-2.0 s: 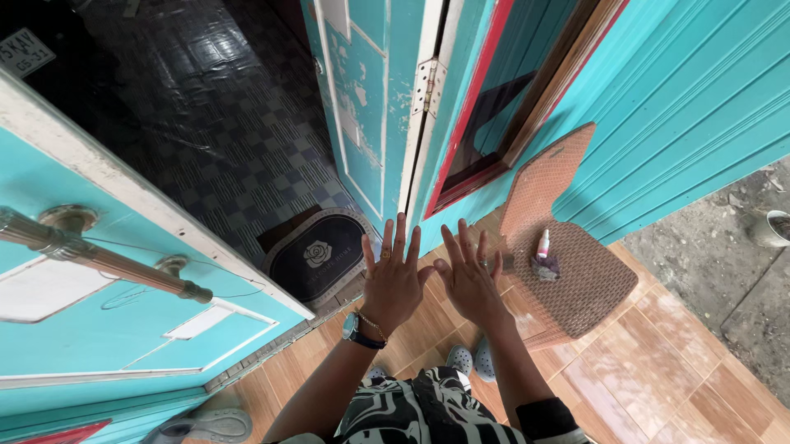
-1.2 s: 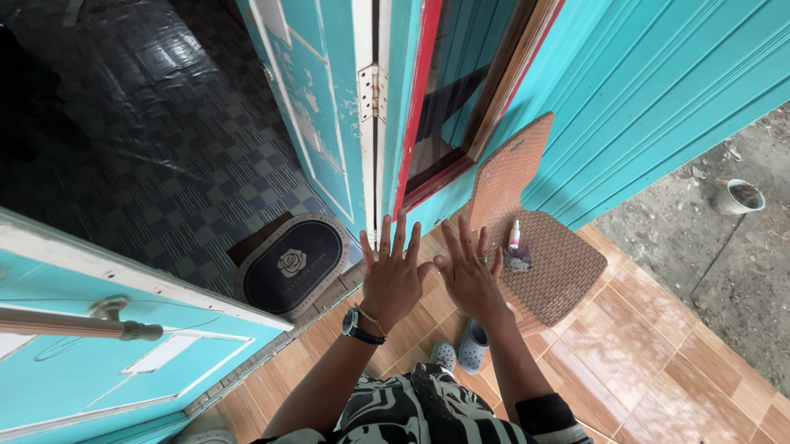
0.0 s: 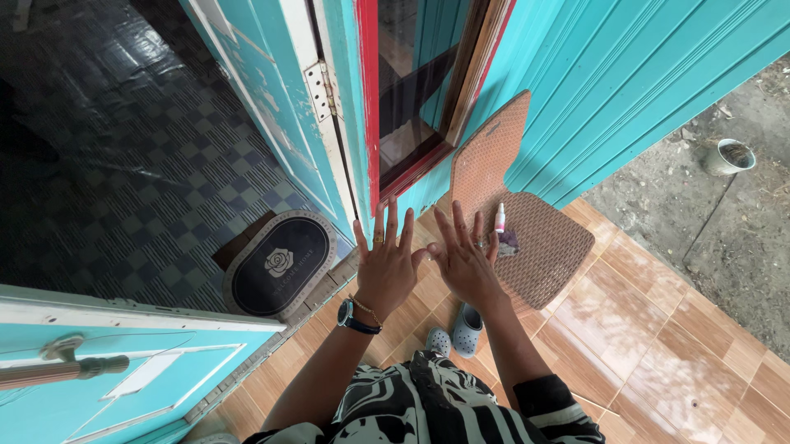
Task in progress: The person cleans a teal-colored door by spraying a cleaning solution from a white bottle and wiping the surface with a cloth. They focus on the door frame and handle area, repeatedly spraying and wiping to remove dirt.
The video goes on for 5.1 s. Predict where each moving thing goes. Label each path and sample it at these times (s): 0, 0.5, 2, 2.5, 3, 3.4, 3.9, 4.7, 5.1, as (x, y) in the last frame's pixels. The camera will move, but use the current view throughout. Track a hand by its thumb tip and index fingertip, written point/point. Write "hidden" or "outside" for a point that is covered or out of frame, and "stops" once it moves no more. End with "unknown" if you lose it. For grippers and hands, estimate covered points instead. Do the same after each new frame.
small white spray bottle: (500, 220) (500, 220) (387, 134) (275, 159) (131, 214) (39, 175) outside outside outside
gray cleaning cloth: (505, 244) (505, 244) (393, 170) (354, 158) (245, 168) (153, 131) (101, 147) outside outside
left hand: (425, 250)/(408, 210) (416, 218)/(397, 178) (386, 148)/(367, 130) (287, 172)/(235, 121) (155, 246)/(99, 185) (49, 196)/outside outside outside outside
right hand: (429, 245)/(438, 212) (420, 212)/(428, 175) (385, 179)/(392, 164) (374, 152)/(366, 160) (272, 136)/(225, 128) (173, 101)/(124, 74) (120, 107)/(63, 82) (25, 114)/outside outside

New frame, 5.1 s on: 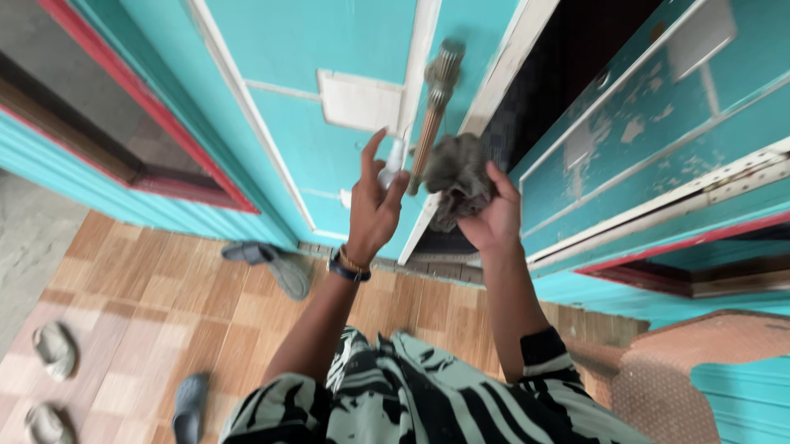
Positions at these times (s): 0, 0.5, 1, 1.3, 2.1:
small white spray bottle: (393, 164) (340, 125) (280, 74) (278, 96) (301, 192)
gray cleaning cloth: (458, 179) (481, 8) outside outside (286, 4)
left hand: (404, 171)/(381, 129) (356, 131)/(350, 116) (296, 82)/(269, 33) (292, 102)/(263, 56) (312, 197)/(303, 200)
right hand: (492, 162)/(463, 148) (460, 20)/outside outside outside (274, 26)/outside

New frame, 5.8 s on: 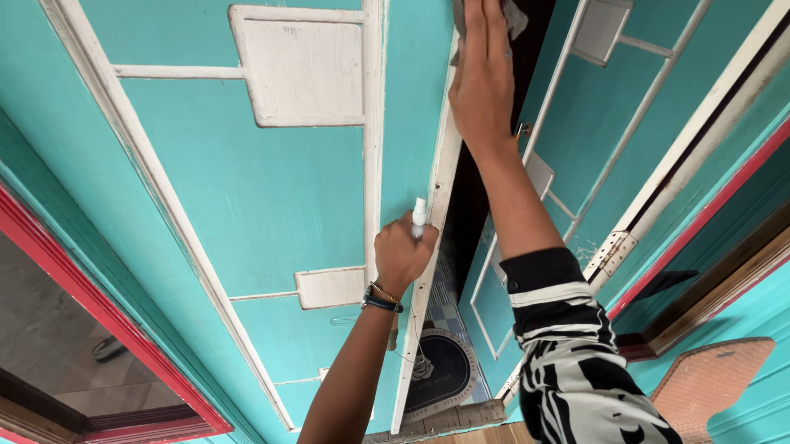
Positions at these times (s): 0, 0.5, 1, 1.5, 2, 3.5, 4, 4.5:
gray cleaning cloth: (488, 19) (495, 13) hidden hidden hidden outside outside outside

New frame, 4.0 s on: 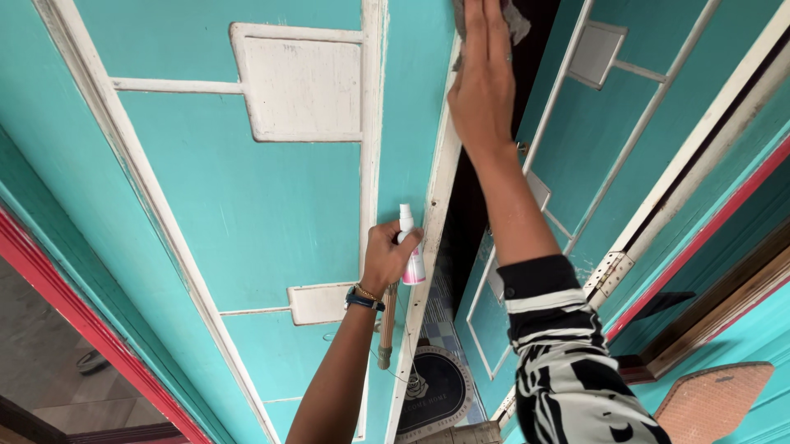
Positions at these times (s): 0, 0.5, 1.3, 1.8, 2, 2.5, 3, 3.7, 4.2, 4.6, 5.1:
small white spray bottle: (410, 247) (411, 247) (413, 249) (405, 140) (417, 162) (408, 186) (406, 208) (409, 222) stops
gray cleaning cloth: (491, 21) outside (478, 3) (492, 9) outside (476, 10) (471, 45) (461, 11) (444, 127) (462, 75) (466, 47)
left hand: (421, 232)/(416, 242) (420, 232)/(416, 242) (427, 237)/(415, 244) (421, 143)/(406, 132) (433, 167)/(415, 150) (430, 189)/(404, 189) (415, 206)/(410, 204) (422, 212)/(419, 228) (415, 209)/(416, 227) (416, 209)/(416, 228) (414, 208)/(412, 233)
right hand: (473, 58)/outside (474, 11)/outside (453, 34)/outside (468, 42)/outside outside (463, 49)/(467, 4) (464, 75)/(456, 30) (476, 49)/(452, 9) (455, 154)/(432, 114) (465, 119)/(447, 72) (468, 91)/(451, 37)

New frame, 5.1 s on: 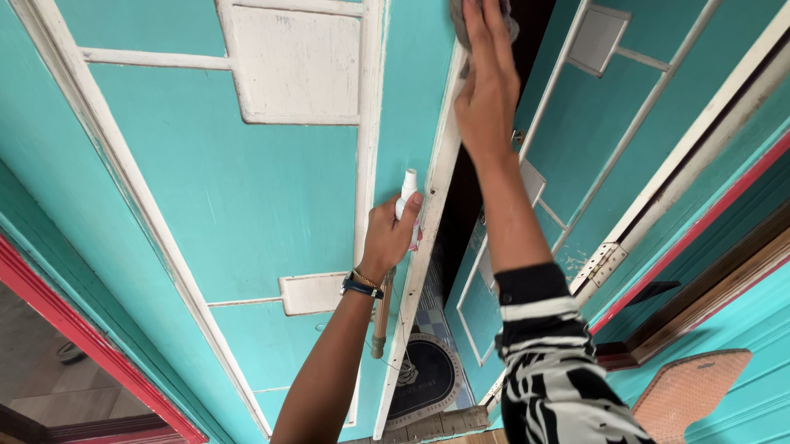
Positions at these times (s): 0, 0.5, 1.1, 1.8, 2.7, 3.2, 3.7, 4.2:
gray cleaning cloth: (483, 21) (463, 68) (470, 38) (480, 15) (471, 60) (469, 51) (468, 73) (481, 81)
left hand: (419, 194)/(416, 220) (416, 193)/(414, 218) (417, 194)/(418, 214) (417, 197)/(416, 220) (411, 193)/(410, 223) (408, 198)/(408, 227) (408, 206)/(411, 228) (419, 202)/(417, 229)
right hand: (481, 70)/(469, 8) (466, 111)/(450, 59) (473, 90)/(457, 38) (482, 41)/outside (467, 99)/(448, 55) (473, 101)/(453, 46) (455, 94)/(455, 47) (462, 104)/(479, 72)

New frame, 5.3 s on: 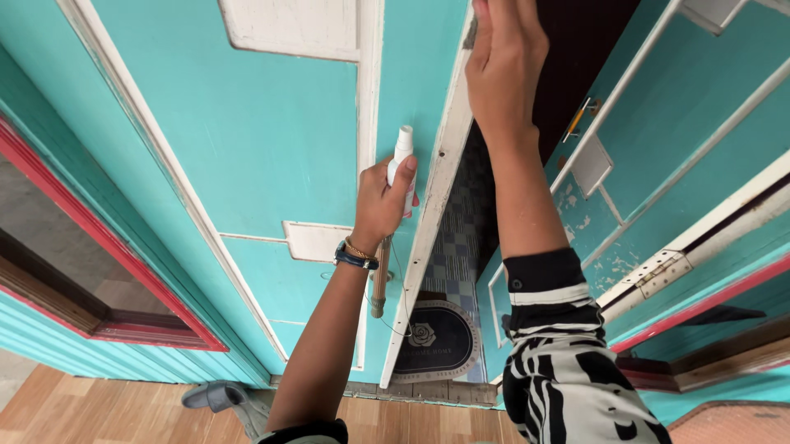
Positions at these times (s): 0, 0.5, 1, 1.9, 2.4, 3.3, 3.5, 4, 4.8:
gray cleaning cloth: (474, 27) (487, 12) (487, 63) (499, 19) (479, 62) (450, 125) (468, 73) (468, 72) (440, 150)
left hand: (414, 156)/(412, 186) (411, 160)/(409, 186) (408, 164)/(405, 190) stops
right hand: (477, 17)/outside (468, 50)/(473, 9) (471, 87)/(463, 46) (489, 63)/(478, 33) (504, 34)/(506, 28) (454, 135)/(435, 116) (473, 99)/(455, 73) (469, 91)/(456, 70) (445, 156)/(431, 139)

